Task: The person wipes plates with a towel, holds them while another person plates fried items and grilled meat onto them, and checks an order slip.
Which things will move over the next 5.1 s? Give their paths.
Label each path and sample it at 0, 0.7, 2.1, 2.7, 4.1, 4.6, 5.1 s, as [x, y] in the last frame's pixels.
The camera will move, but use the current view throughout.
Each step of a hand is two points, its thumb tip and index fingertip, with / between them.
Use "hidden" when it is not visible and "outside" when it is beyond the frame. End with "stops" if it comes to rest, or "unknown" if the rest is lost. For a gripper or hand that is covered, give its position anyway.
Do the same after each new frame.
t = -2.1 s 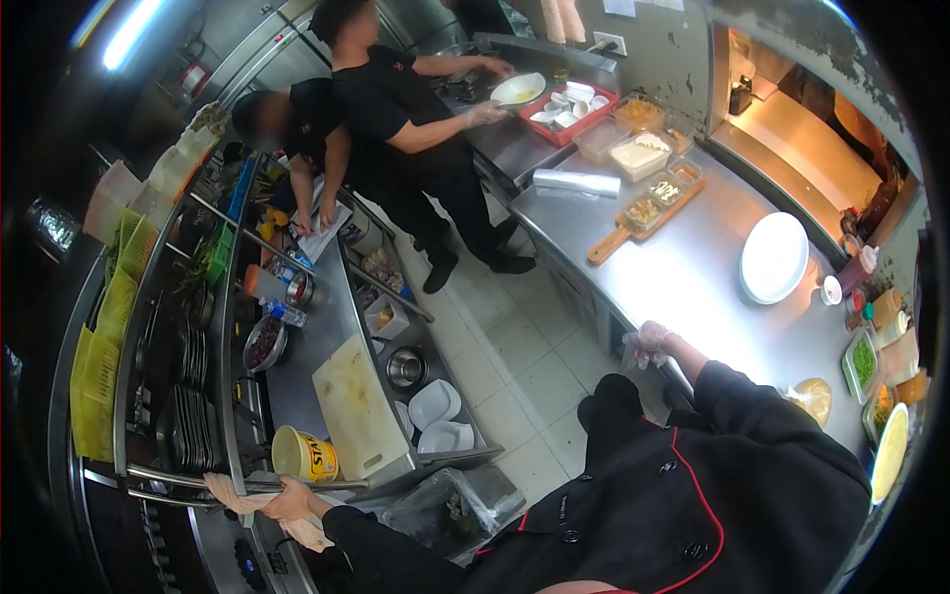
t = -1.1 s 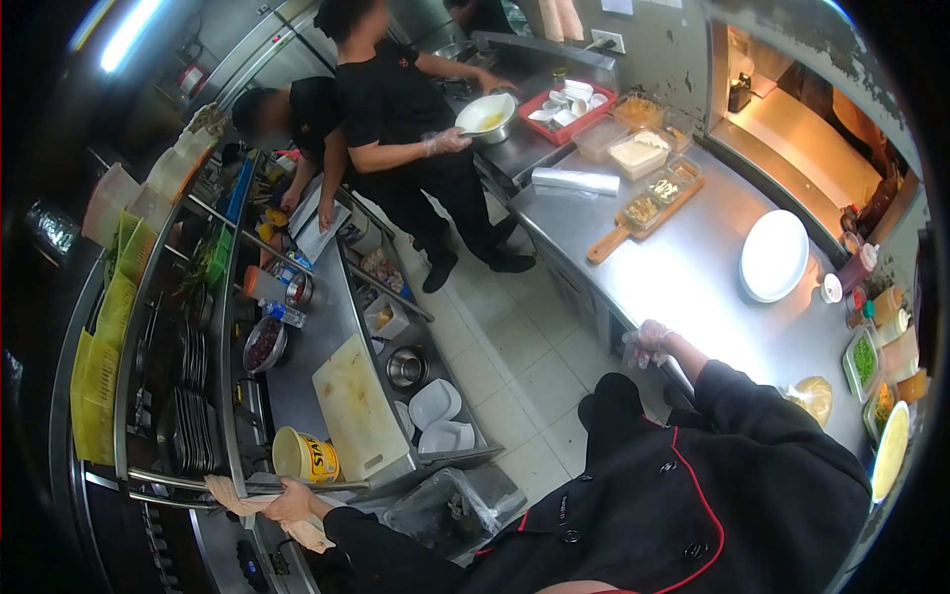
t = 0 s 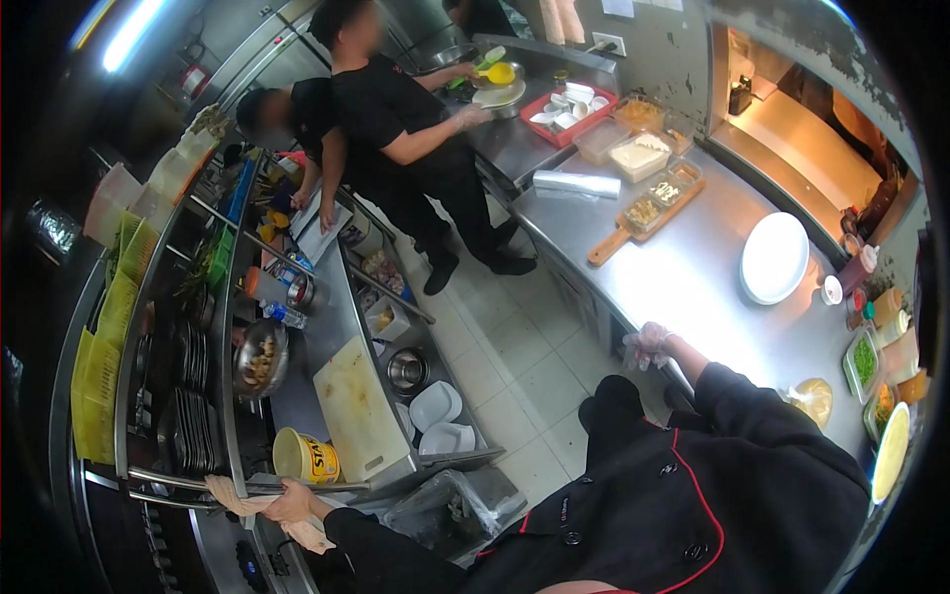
white oval plate: [775, 257] [775, 257] [773, 257] [777, 255] [365, 424] [349, 408] [340, 413]
peach towel: [267, 509] [262, 509] [290, 522] stops
left hand: [277, 484]/[260, 508] [282, 480]/[265, 499] [385, 489]/[355, 494] [556, 436]/[554, 423] [341, 463]/[355, 442] [332, 447]/[347, 430] [341, 463]/[343, 446]
right hand: [628, 342]/[639, 357] [625, 340]/[640, 355] [784, 282]/[797, 275] [793, 271]/[790, 273] [301, 370]/[297, 376] [308, 374]/[306, 375] [288, 371]/[297, 377]

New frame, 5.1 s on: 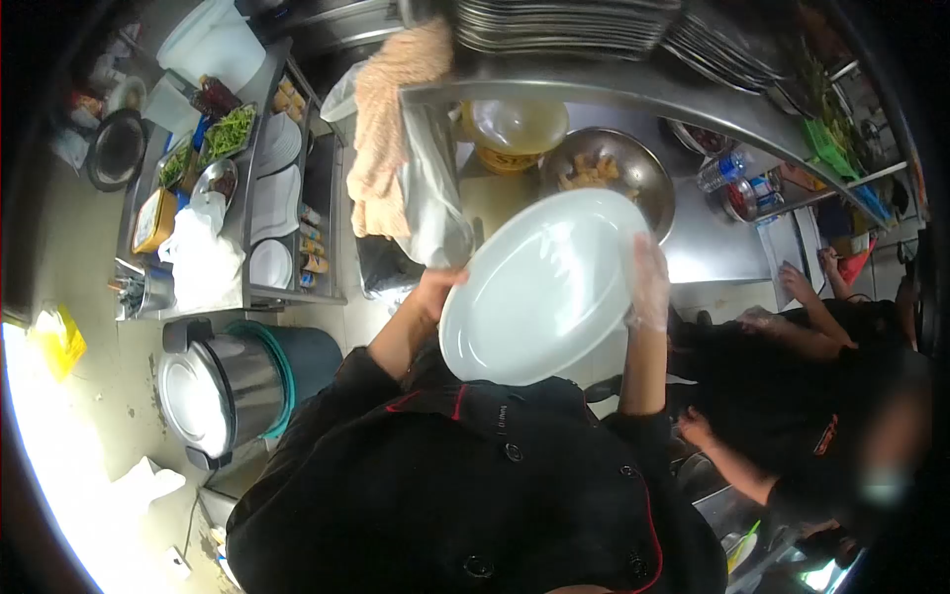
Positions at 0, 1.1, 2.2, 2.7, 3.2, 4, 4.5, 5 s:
white oval plate: [543, 287] [310, 242] [353, 262] [317, 278] [308, 237] [271, 317] [401, 320] [465, 326]
peach towel: [386, 131] [320, 160] [329, 174] [435, 127] [337, 139] [331, 146] [409, 110] [354, 194]
left hand: [461, 274]/[495, 264] [256, 319]/[281, 260] [285, 321]/[317, 266] [251, 329]/[283, 283] [256, 312]/[274, 255] [204, 300]/[249, 266] [360, 211]/[366, 190] [345, 323]/[366, 267]
right hand: [641, 234]/[629, 227] [263, 260]/[265, 251] [290, 255]/[274, 237] [390, 209]/[393, 193] [285, 205]/[283, 185] [293, 278]/[308, 256] [481, 398]/[492, 379] [509, 392]/[509, 381]

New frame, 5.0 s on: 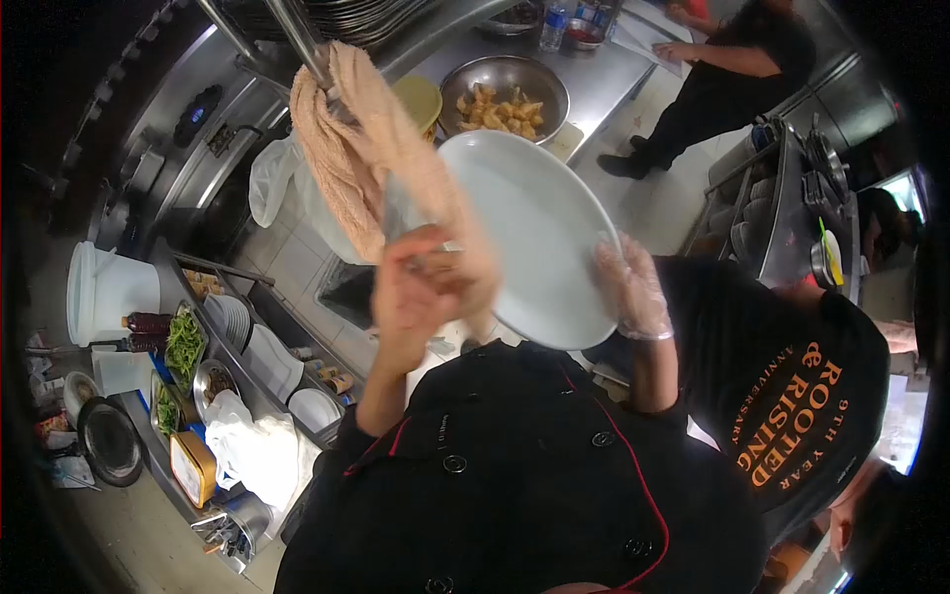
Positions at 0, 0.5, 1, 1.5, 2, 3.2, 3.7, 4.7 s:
white oval plate: [522, 241] [468, 253] [515, 245] [531, 261] [484, 255] [563, 253] [594, 290] [517, 198]
peach towel: [389, 166] [397, 137] [375, 149] [376, 172] [396, 166] [353, 179] stops
left hand: [453, 299]/[427, 243] [528, 279]/[538, 218] [482, 191]/[436, 128] [503, 297]/[463, 210] [565, 318]/[542, 205] [438, 333]/[422, 321] [496, 271]/[524, 236] [500, 249]/[486, 229]
right hand: [597, 246]/[587, 244] [544, 249]/[530, 237] [591, 257]/[583, 229] [625, 269]/[613, 234] [580, 268]/[583, 222] [642, 270]/[633, 240] [665, 229]/[621, 218] [534, 74]/[523, 76]

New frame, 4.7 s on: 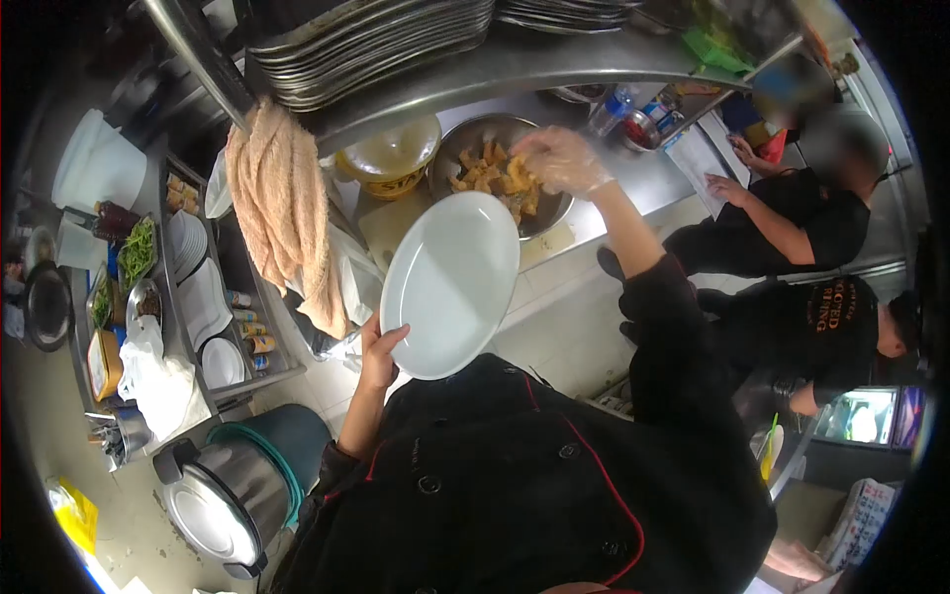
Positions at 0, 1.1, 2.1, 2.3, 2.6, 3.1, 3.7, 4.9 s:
white oval plate: [450, 285] [436, 275] [463, 261] [459, 264] [449, 270] [436, 283] [442, 274] [458, 260]
golden fried piece: hidden [438, 198] [469, 182] [463, 183] [449, 189] [432, 202] [436, 193] [458, 177]
golden fried piece: hidden hidden [502, 188] [493, 189] [478, 194] [458, 203] [462, 193] [485, 176]
left hand: [405, 331]/[406, 302] [400, 343]/[396, 313] [425, 322]/[415, 292] [424, 328]/[418, 297] [416, 334]/[412, 305] [402, 353]/[398, 322] [409, 345]/[403, 314] [425, 330]/[418, 294]
right hand: [530, 163]/[520, 159] [513, 162]/[517, 150] [505, 161]/[503, 153] [501, 162]/[496, 155] [493, 174]/[488, 163] [511, 142]/[503, 133] [509, 158]/[505, 156] [505, 214]/[504, 197]

